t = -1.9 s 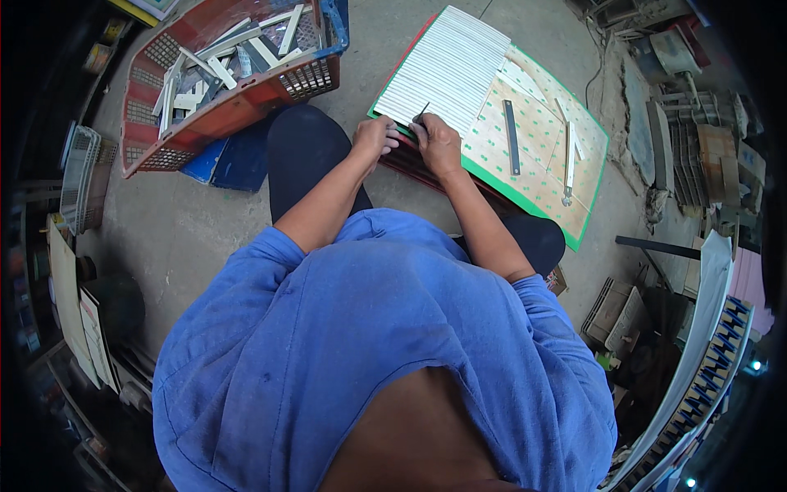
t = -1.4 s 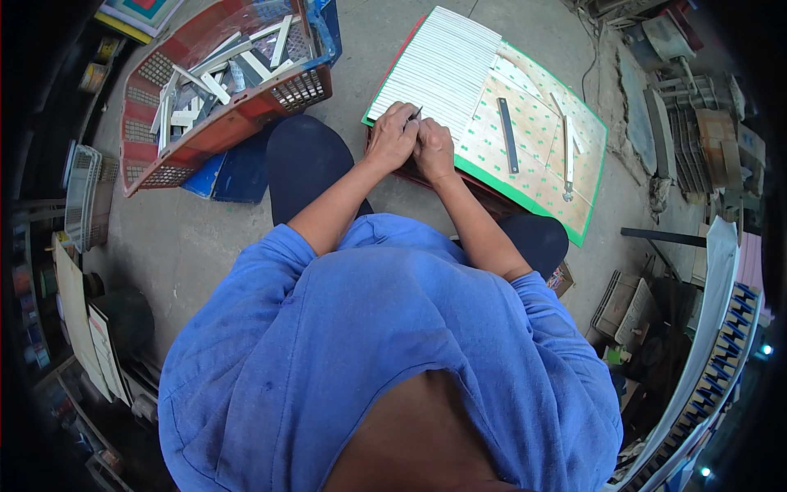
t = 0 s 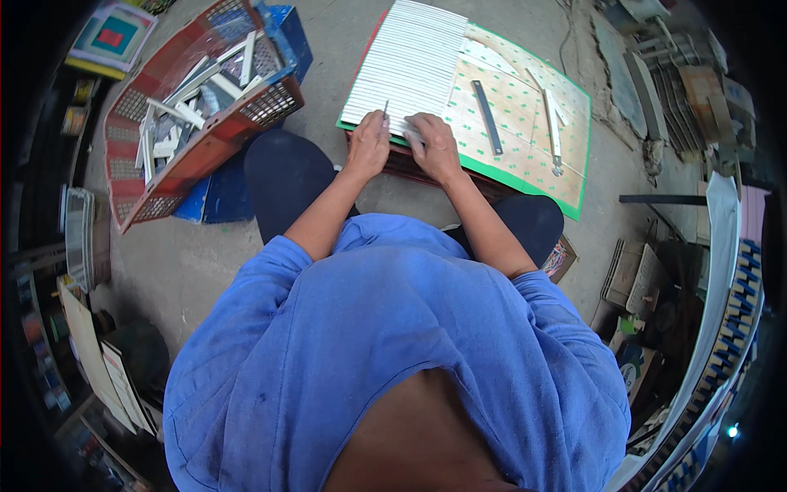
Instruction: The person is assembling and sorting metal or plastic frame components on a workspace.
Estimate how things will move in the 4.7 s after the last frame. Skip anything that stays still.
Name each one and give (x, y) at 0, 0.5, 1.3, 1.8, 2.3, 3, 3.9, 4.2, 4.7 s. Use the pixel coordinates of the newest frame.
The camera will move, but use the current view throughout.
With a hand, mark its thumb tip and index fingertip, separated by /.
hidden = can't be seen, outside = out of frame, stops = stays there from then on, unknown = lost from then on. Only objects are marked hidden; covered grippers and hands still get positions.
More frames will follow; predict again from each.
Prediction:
flat metal wrench: (557, 160) (560, 157) (563, 153) (448, 96) (424, 55) (398, 101) (452, 53) (486, 50) (530, 127)
right hand: (414, 133)/(413, 122) (556, 160)/(559, 161) (563, 170)/(567, 174) (482, 116)/(472, 117) (447, 86)/(446, 98) (444, 91)/(441, 98) (469, 72)/(468, 78) (481, 65)/(475, 74) (535, 146)/(531, 144)

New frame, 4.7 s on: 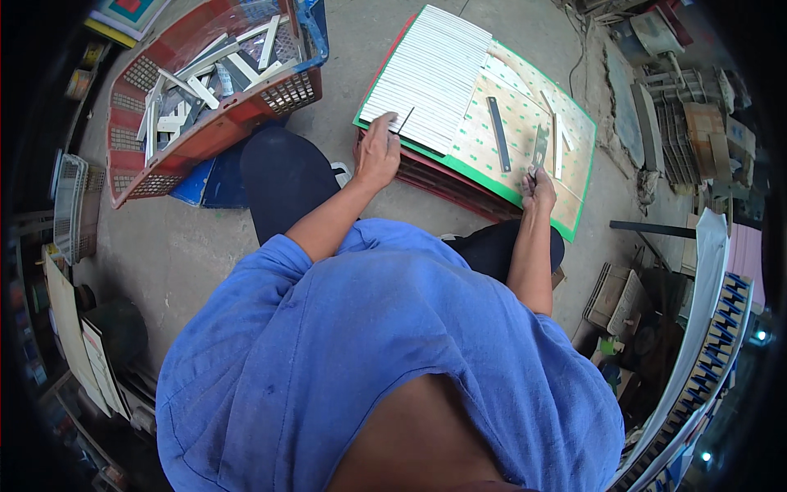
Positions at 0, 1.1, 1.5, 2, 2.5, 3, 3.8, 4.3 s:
stack of dark and white frame strips: (498, 134) (498, 134) (498, 134) (498, 134) (498, 134) (528, 134) (562, 132) (560, 103)
left hand: (393, 136)/(394, 118) (360, 131)/(357, 106) unknown

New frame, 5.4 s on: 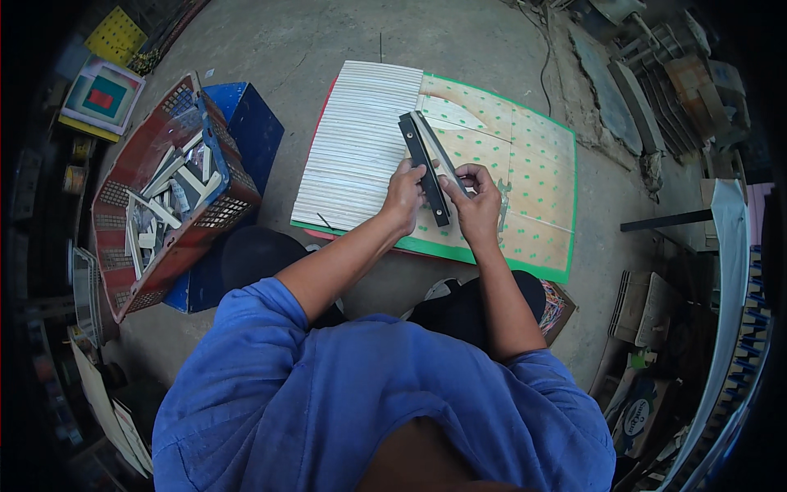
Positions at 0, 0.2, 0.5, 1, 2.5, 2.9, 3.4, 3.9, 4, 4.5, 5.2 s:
stack of dark and white frame strips: (428, 165) (425, 165) (424, 159) (516, 128) (526, 113) stops
white frame strip: hidden hidden hidden hidden hidden (129, 224) (129, 224) (131, 220) (131, 212) (149, 203) hidden
left hand: (423, 167)/(428, 158) (422, 167)/(427, 158) (424, 169)/(429, 156) (427, 194)/(447, 186) (347, 130)/(365, 125) (363, 126)/(371, 117) (337, 114)/(348, 103) (138, 200)/(133, 205) (148, 211)/(144, 217) (163, 209)/(160, 212) (150, 134)/(142, 101)
right hand: (444, 182)/(456, 175) (442, 184)/(448, 177) (435, 189)/(439, 163) (537, 145)/(530, 124) (532, 177)/(538, 150) (503, 203)/(504, 178) (433, 147)/(427, 120) (468, 177)/(464, 152) (469, 182)/(465, 157) (484, 203)/(483, 177) (549, 333)/(556, 327)

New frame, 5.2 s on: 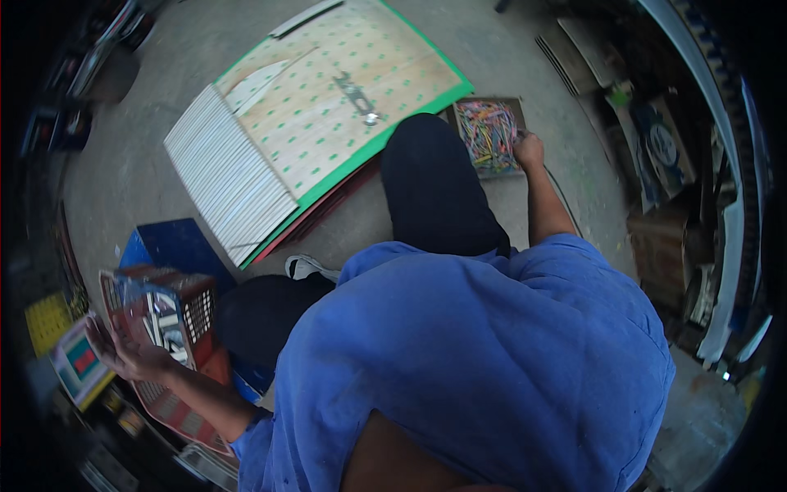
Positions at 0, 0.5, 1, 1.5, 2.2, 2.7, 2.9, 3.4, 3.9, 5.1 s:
stack of dark and white frame strips: (306, 17) (306, 17) (306, 17) (306, 17) (306, 17) (306, 17) (311, 21) (326, 40) stops
thin reddish metal rod: hidden hidden hidden (487, 164) (395, 77) (285, 140) (266, 144) (235, 53) (274, 9) (268, 11)
left hand: (111, 333)/(91, 325) (318, 170)/(311, 151) (327, 179)/(316, 154) (328, 180)/(317, 154) (380, 109)/(384, 78) (292, 138)/(296, 136) (276, 143)/(284, 143) (254, 53)/(263, 54) (286, 12)/(288, 15) (281, 13)/(288, 18)
right hand: (516, 139)/(517, 130) (497, 170)/(495, 167) (495, 158)/(497, 160) (497, 159)/(496, 160) (417, 81)/(416, 89) (325, 36)/(314, 23) (323, 21)/(307, 11) (355, 106)/(353, 76) (375, 108)/(375, 87) (390, 104)/(390, 91)

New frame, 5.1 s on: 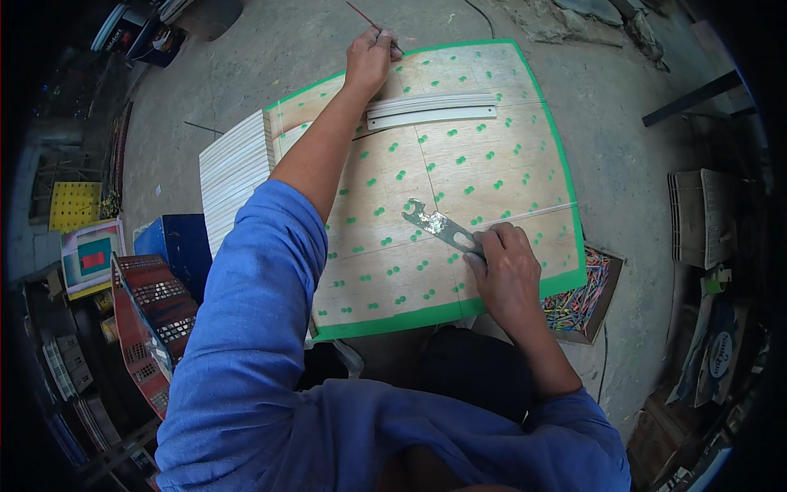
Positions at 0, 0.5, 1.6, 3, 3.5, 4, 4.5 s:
flat metal wrench: (445, 230) (446, 230) (490, 63) outside outside outside (463, 187)
thin reddish metal rod: (370, 22) (368, 25) (391, 23) (407, 22) (406, 24) (405, 23) (401, 28)
left hand: (386, 32)/(395, 42) (384, 34)/(394, 42) (404, 38)/(401, 41) (413, 38)/(412, 35) (411, 38)/(411, 34) (413, 39)/(412, 36) (391, 34)/(388, 35)
right hand: (475, 259)/(484, 243) (476, 257)/(486, 239) (535, 80)/(522, 93) outside outside outside (500, 158)/(508, 175)

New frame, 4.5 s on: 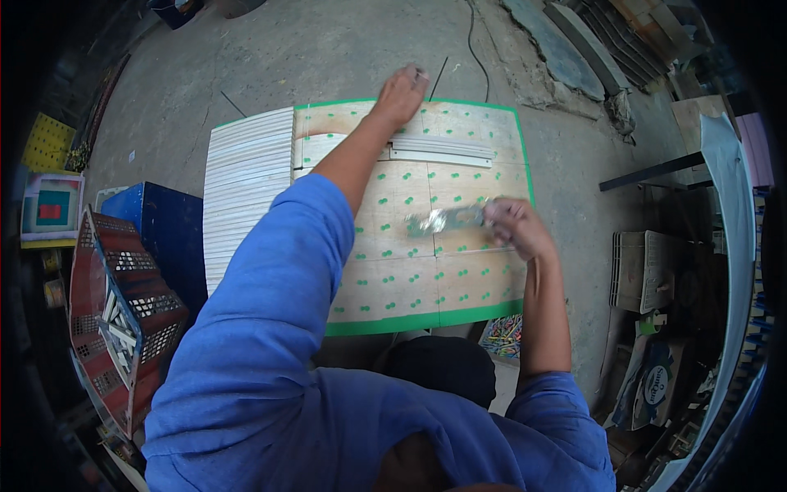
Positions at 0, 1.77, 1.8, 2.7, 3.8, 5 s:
flat metal wrench: (453, 219) (442, 244) (442, 244) (442, 244) (305, 229) hidden
stack of dark and white frame strips: (441, 151) (437, 105) (438, 106) (442, 110) (442, 110) hidden
left hand: (426, 78)/(420, 77) (399, 114)/(385, 88) (399, 113)/(385, 88) (405, 119)/(382, 83) (103, 321)/(106, 319) (121, 328)/(131, 329)
right hand: (493, 202)/(494, 215) (478, 118)/(478, 93) (478, 119)/(479, 92) (487, 152)/(496, 127) (300, 249)/(305, 250) (159, 370)/(139, 355)

